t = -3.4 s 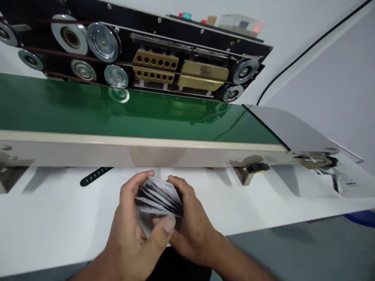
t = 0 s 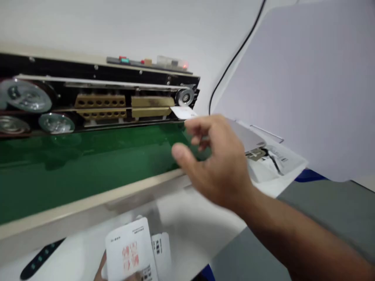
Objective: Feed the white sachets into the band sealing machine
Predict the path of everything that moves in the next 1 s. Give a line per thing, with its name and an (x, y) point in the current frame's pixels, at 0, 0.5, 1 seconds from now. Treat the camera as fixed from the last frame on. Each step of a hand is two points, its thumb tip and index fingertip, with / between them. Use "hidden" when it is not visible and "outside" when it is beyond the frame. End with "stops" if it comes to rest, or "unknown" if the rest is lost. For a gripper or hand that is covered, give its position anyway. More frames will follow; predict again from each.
right hand: (178, 144)/(184, 127) (143, 276)/(141, 222) outside/(137, 215)

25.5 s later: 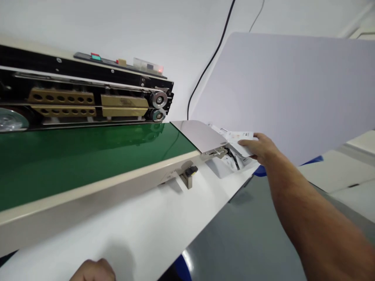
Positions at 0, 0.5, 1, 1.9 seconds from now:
stack of white sachets: (241, 143) (276, 131) (110, 262) (106, 257)
right hand: (239, 137)/(243, 135) (264, 138)/(296, 124) (137, 260)/(120, 239) (119, 271)/(103, 223)

